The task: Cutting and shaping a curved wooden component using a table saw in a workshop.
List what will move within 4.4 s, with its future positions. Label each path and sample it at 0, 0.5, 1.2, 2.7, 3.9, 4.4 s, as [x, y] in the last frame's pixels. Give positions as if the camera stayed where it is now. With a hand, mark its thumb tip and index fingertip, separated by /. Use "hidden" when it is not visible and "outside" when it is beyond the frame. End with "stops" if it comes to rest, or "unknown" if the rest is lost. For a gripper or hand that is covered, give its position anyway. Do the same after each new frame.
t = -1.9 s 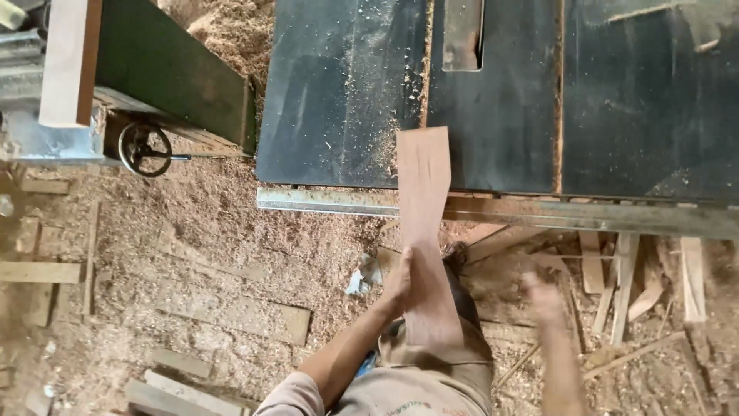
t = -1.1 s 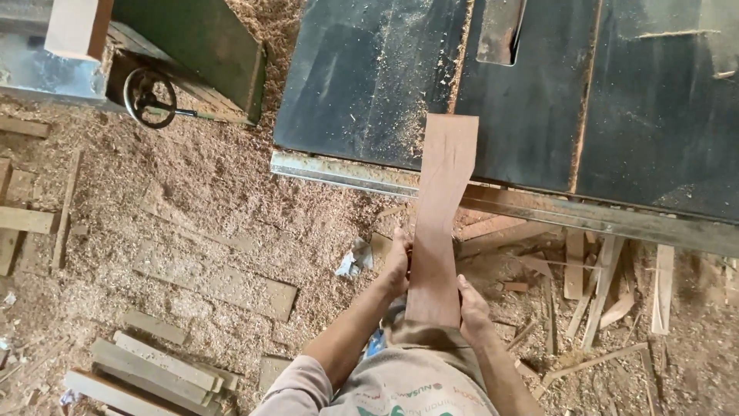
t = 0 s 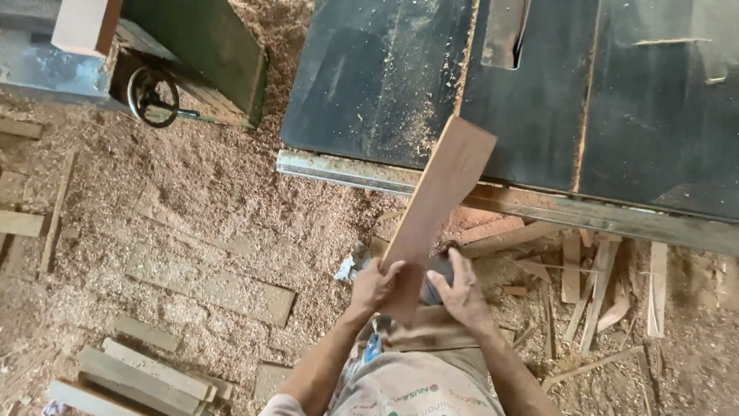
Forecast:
curved wooden board: [434, 210] [431, 274] [473, 176] [453, 119] [460, 97] [463, 91]
left hand: [410, 263]/[391, 275] [402, 260]/[387, 244] [466, 249]/[430, 202] [435, 169]/[433, 113] [448, 132]/[444, 82] [450, 127]/[450, 73]
right hand: [431, 273]/[449, 252] [497, 283]/[494, 281] [478, 205]/[484, 216] [443, 150]/[462, 150] [452, 113]/[471, 121] [454, 107]/[472, 115]

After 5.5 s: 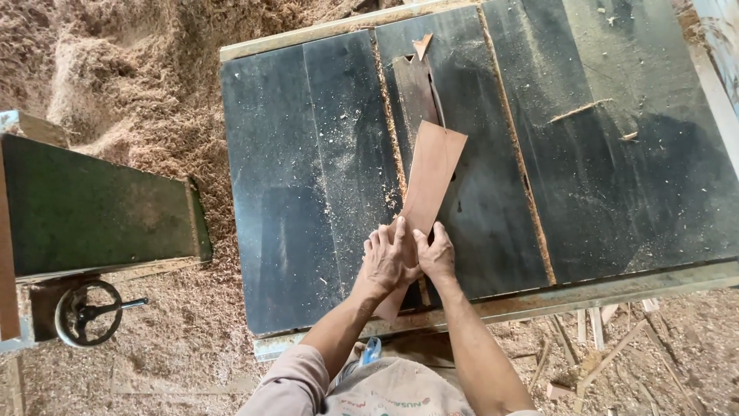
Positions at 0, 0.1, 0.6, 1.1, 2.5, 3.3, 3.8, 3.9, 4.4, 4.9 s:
curved wooden board: [417, 220] [417, 220] [421, 235] [422, 231] [423, 234] [420, 210] [419, 203] [419, 200] [417, 193] [416, 182]
left hand: [426, 268]/[400, 218] [426, 267]/[401, 218] [427, 283]/[403, 235] [426, 282]/[406, 231] [425, 284]/[407, 234] [423, 259]/[407, 208] [423, 251]/[405, 201] [423, 250]/[404, 199] [424, 240]/[403, 191] [422, 228]/[402, 178]
right hand: [415, 231]/[433, 223] [415, 231]/[433, 222] [420, 246]/[437, 237] [420, 247]/[439, 237] [420, 252]/[439, 240] [419, 229]/[436, 218] [418, 221]/[435, 210] [418, 220]/[435, 209] [418, 210]/[434, 200] [417, 197]/[435, 186]

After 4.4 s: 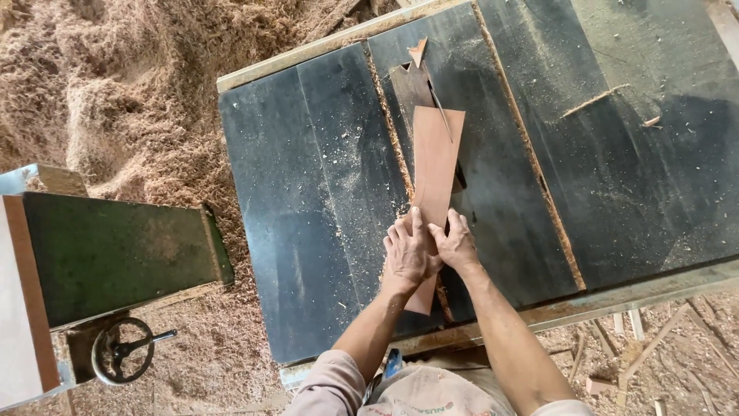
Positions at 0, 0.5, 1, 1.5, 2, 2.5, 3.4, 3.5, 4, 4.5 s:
curved wooden board: [428, 208] [426, 196] [430, 219] [432, 270] [432, 258] [432, 253] [427, 232] [428, 231] [431, 255] [432, 250]
left hand: [440, 257]/[413, 209] [437, 244]/[411, 196] [439, 267]/[413, 220] [436, 330]/[414, 275] [438, 310]/[417, 257] [441, 303]/[417, 251] [436, 283]/[411, 231] [435, 283]/[412, 232] [438, 308]/[417, 254] [439, 301]/[417, 249]
right hand: [431, 225]/[447, 212] [429, 211]/[446, 196] [428, 234]/[449, 218] [433, 274]/[455, 263] [432, 262]/[452, 252] [432, 256]/[452, 245] [429, 235]/[449, 223] [429, 235]/[449, 223] [432, 259]/[453, 247] [432, 253]/[452, 241]

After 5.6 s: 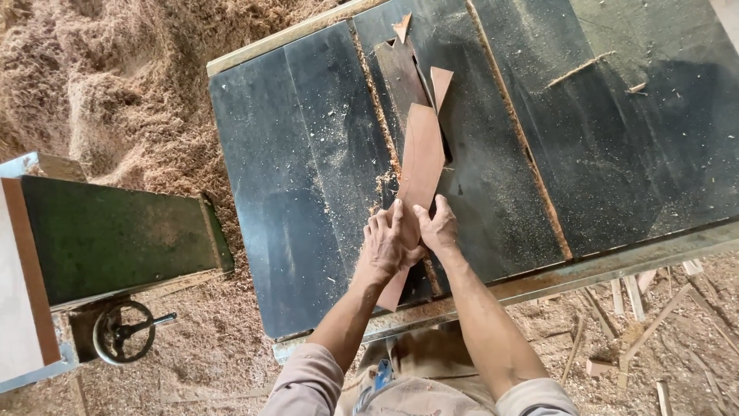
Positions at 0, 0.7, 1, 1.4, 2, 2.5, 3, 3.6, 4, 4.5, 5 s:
curved wooden board: [413, 203] [418, 213] [418, 206] [418, 209] [419, 217] [418, 202] [422, 217] [423, 212] [421, 203] [418, 197] [418, 188]
left hand: [423, 252]/[397, 202] [429, 260]/[403, 210] [430, 252]/[403, 204] [432, 254]/[403, 207] [435, 262]/[406, 212] [435, 250]/[405, 198] [435, 261]/[410, 212] [430, 255]/[411, 205] [426, 246]/[409, 196] [427, 239]/[406, 189] [429, 232]/[403, 184]
right hand: [416, 207]/[435, 197] [419, 221]/[439, 211] [419, 212]/[439, 202] [420, 214]/[439, 204] [423, 219]/[442, 210] [422, 204]/[439, 196] [426, 219]/[445, 211] [424, 223]/[443, 211] [423, 215]/[440, 203] [421, 206]/[439, 193] [420, 198]/[439, 185]

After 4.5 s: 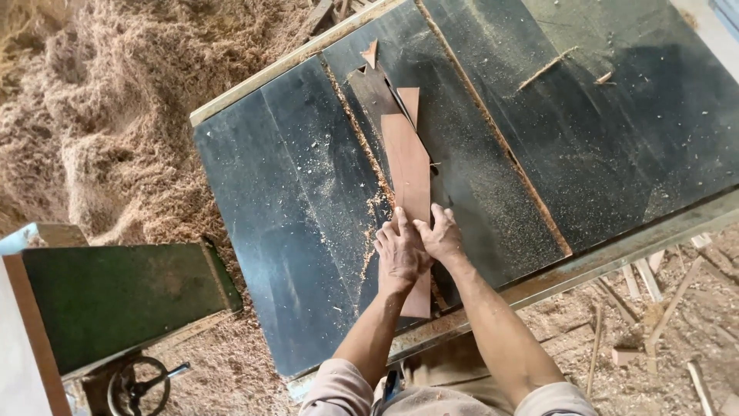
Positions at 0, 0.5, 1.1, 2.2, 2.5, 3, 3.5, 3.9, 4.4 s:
curved wooden board: [411, 213] [410, 204] [422, 223] [414, 198] [411, 194] [420, 212] [421, 204] [417, 197] [415, 191]
left hand: [426, 253]/[397, 207] [427, 246]/[394, 203] [430, 266]/[407, 223] [421, 239]/[396, 197] [422, 238]/[394, 194] [429, 252]/[404, 211] [429, 243]/[404, 203] [426, 231]/[400, 194] [448, 251]/[403, 211]
right hand: [416, 221]/[432, 206] [414, 213]/[430, 198] [425, 245]/[443, 228] [418, 217]/[434, 200] [416, 213]/[431, 196] [426, 230]/[440, 213] [427, 223]/[439, 207] [426, 212]/[437, 198] [424, 208]/[437, 194]

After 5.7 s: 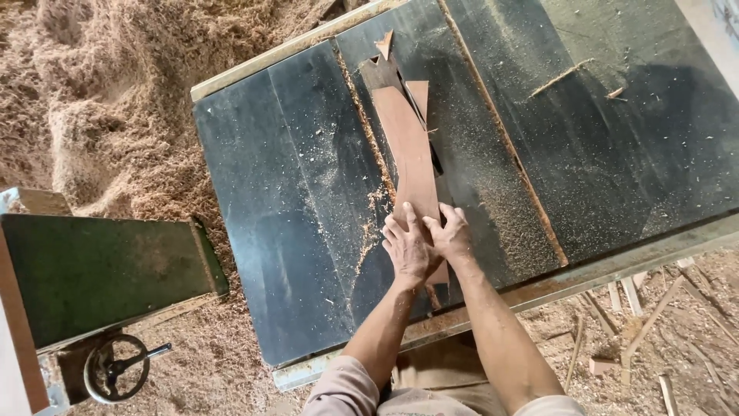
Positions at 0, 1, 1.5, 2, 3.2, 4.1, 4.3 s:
curved wooden board: [416, 186] [420, 188] [418, 181] [418, 174] [443, 286] [537, 108] [582, 133]
larger triangular wood offcut: [419, 95] [419, 95] [419, 95] [419, 95] [419, 95] [419, 95] [443, 114]
left hand: [440, 250]/[405, 205] [439, 244]/[411, 204] [440, 238]/[409, 198] [441, 227]/[407, 191] [467, 367]/[428, 308] [473, 358]/[452, 345] [480, 355]/[459, 342]
right hand: [426, 218]/[440, 204] [432, 219]/[444, 208] [430, 210]/[445, 205] [429, 201]/[444, 200] [453, 310]/[457, 298] [566, 107]/[550, 98] [609, 124]/[587, 108]

